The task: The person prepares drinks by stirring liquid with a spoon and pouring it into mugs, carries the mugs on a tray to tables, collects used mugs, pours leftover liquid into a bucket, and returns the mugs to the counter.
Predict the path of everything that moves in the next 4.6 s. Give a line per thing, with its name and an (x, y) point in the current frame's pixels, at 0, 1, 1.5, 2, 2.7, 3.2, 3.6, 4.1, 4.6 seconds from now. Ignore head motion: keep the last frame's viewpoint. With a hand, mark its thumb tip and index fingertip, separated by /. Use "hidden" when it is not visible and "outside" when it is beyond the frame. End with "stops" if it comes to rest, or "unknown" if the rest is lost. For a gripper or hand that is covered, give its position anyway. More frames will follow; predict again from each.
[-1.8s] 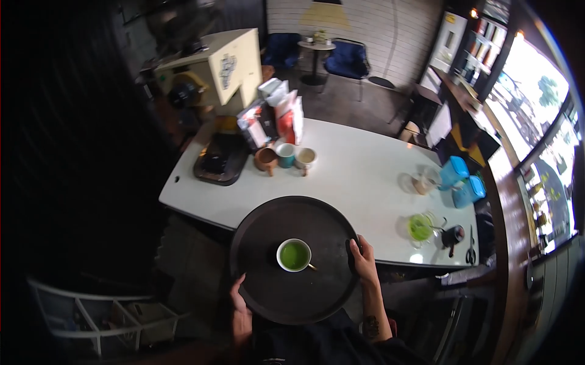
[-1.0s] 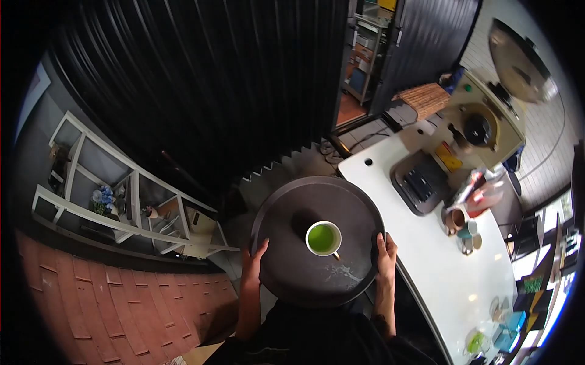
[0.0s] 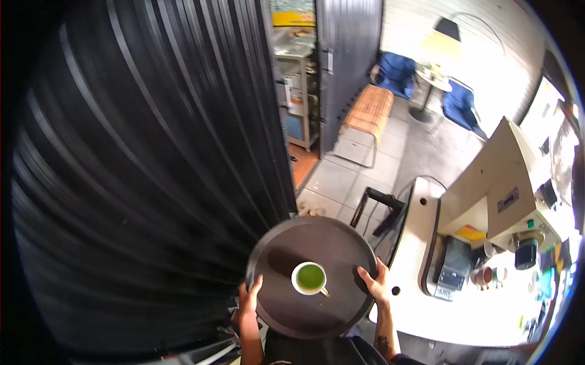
round dark serving tray: (313, 277) (328, 163) (366, 132) (415, 115) (472, 129) (493, 137) (507, 138) (523, 152) (536, 154)
white mug with gold handle: (309, 278) (327, 164) (366, 132) (415, 114) (472, 128) (495, 138) (507, 138) (523, 152) (537, 154)
left hand: (258, 276)/(255, 276) (299, 145)/(300, 148) (343, 112)/(342, 116) (402, 98)/(401, 101) (465, 112)/(464, 115) (487, 123)/(487, 126) (502, 126)/(502, 129) (513, 137)/(514, 141) (527, 139)/(529, 143)
right hand: (359, 267)/(371, 258) (363, 176)/(366, 179) (393, 149)/(395, 151) (433, 130)/(434, 133) (482, 146)/(482, 149) (504, 151)/(503, 153) (515, 152)/(514, 153) (532, 166)/(530, 166) (545, 169)/(543, 169)

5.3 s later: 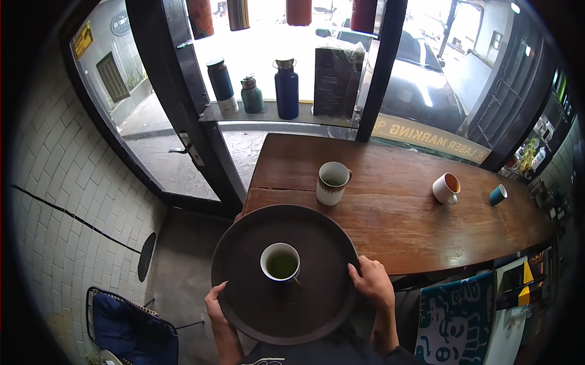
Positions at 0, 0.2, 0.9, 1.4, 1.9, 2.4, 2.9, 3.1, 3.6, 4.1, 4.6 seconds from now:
round dark serving tray: (285, 274) (287, 270) (289, 267) (290, 267) (291, 265) stops
white mug with gold handle: (281, 264) (281, 261) (283, 257) (284, 256) (287, 253) (284, 251) (288, 249) (289, 249) (321, 205) (338, 177) (335, 178)
white mug with gold handle: (332, 183) (332, 183) (333, 181) (369, 178) (380, 181) (385, 182) stops
left hand: (220, 284)/(230, 277) (221, 281)/(232, 274) (224, 283)/(234, 275) (226, 281)/(235, 275) (225, 280)/(234, 273) (228, 278)/(234, 272) stops
right hand: (350, 264)/(362, 269) (352, 246)/(364, 245) (330, 192)/(342, 159) (365, 188)/(378, 159) (377, 194)/(392, 162) (310, 282)/(293, 228) (289, 268)/(284, 229) (289, 268)/(285, 232) (313, 225)/(317, 185) (329, 185)/(344, 159) (327, 185)/(341, 159)

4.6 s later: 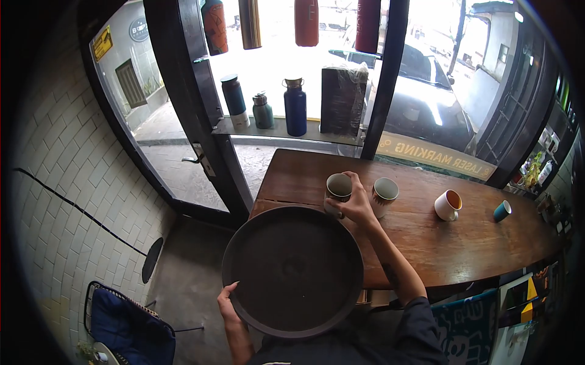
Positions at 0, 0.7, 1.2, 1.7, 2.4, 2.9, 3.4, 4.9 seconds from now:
round dark serving tray: (292, 272) (293, 272) (293, 271) (293, 271) (299, 273) (300, 275) (260, 320) outside
white mug with gold handle: (383, 196) (383, 196) (383, 197) (388, 200) (396, 215) (370, 259) (273, 320) (273, 299)
left hand: (232, 283)/(237, 278) (231, 283)/(240, 278) (231, 283)/(240, 277) (230, 283)/(239, 277) (241, 299)/(249, 291) (253, 318)/(263, 305) (216, 354)/(224, 350) outside
right hand: (329, 199)/(343, 175) (398, 177)/(394, 155) (399, 197)/(396, 188) (397, 214)/(397, 213) (393, 227)/(407, 230) (371, 275)/(369, 271) (287, 331)/(286, 323) (280, 293)/(280, 298)

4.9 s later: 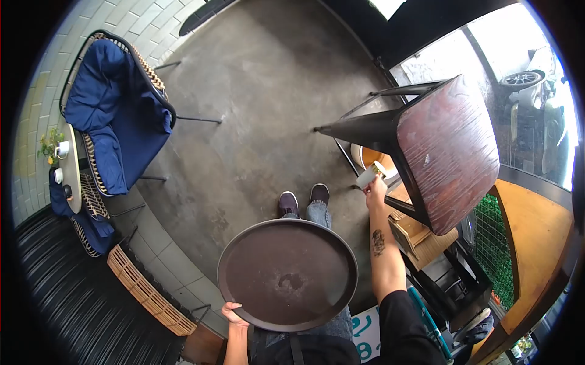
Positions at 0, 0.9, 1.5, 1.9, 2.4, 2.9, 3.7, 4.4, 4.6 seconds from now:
round dark serving tray: (287, 275) (292, 281) (288, 279) (277, 266) (336, 295) (341, 357) outside outside outside
white mug with gold handle: (368, 177) (385, 179) (383, 166) (370, 225) (370, 355) outside outside outside outside
left hand: (232, 305)/(243, 286) (233, 305)/(244, 287) (232, 302)/(243, 286) (215, 281)/(226, 277) (263, 283)/(281, 286) (319, 344)/(331, 346) outside outside outside
right hand: (378, 173)/(373, 179) (387, 161)/(391, 160) (389, 164)/(388, 166) (361, 244)/(368, 259) (356, 364)/(361, 362) outside outside outside outside

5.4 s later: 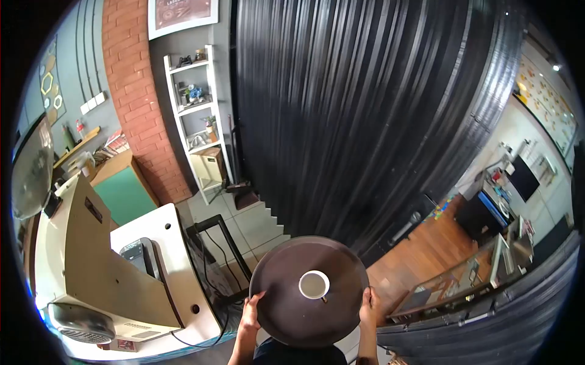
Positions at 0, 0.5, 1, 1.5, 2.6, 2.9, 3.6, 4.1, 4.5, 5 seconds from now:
round dark serving tray: (309, 291) (278, 219) (253, 171) (217, 152) (126, 154) (115, 158) (107, 168) stops
white mug with gold handle: (314, 285) (280, 214) (252, 170) (217, 151) (126, 159) (115, 162) (109, 169) (110, 165) (110, 163) (105, 164)
left hand: (262, 299)/(264, 294) (242, 234)/(246, 234) (225, 189)/(227, 190) (196, 164)/(199, 166) (120, 177)/(123, 180) (108, 176)/(111, 178) (94, 179)/(99, 183) (97, 178)/(102, 185) (100, 178)/(101, 188) (89, 188)/(92, 191)
right hand: (369, 291)/(365, 298) (323, 202)/(324, 210) (286, 157)/(288, 160) (243, 138)/(245, 142) (138, 140)/(141, 142) (127, 146)/(130, 149) (123, 157)/(126, 159) (121, 153)/(122, 152) (111, 163)/(112, 165) (105, 169)/(106, 169)

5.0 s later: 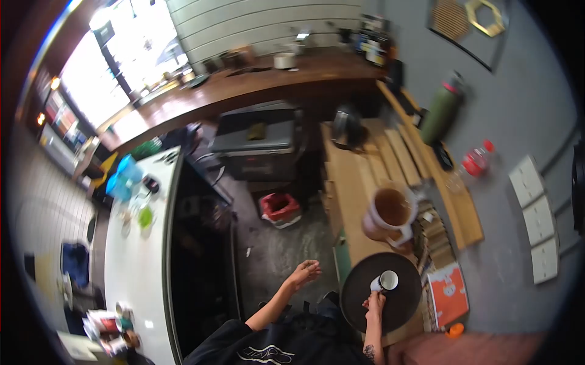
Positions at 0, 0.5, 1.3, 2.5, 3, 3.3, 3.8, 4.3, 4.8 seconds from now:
white mug with gold handle: (386, 282) (199, 259) (134, 278) (139, 350) (136, 351) (136, 352) (136, 352) (131, 351) (131, 351)
cream ceramic mug: (123, 310) (123, 310) (123, 310) (123, 310) (123, 310) (123, 310) (120, 310) (125, 276) (126, 268)
left hand: (317, 262)/(318, 262) (178, 278)/(178, 270) (137, 281)/(129, 281) (142, 347)/(138, 353) (141, 348)/(141, 358) (139, 348)/(138, 356) (141, 350)/(138, 359) (123, 355)/(121, 357) (130, 290)/(125, 289)
right hand: (371, 289)/(369, 295) (204, 272)/(209, 280) (140, 281)/(150, 279) (143, 346)/(148, 343) (138, 344)/(139, 344) (127, 312)/(129, 312) (124, 310)/(127, 312) (129, 273)/(132, 274) (139, 281)/(137, 272)

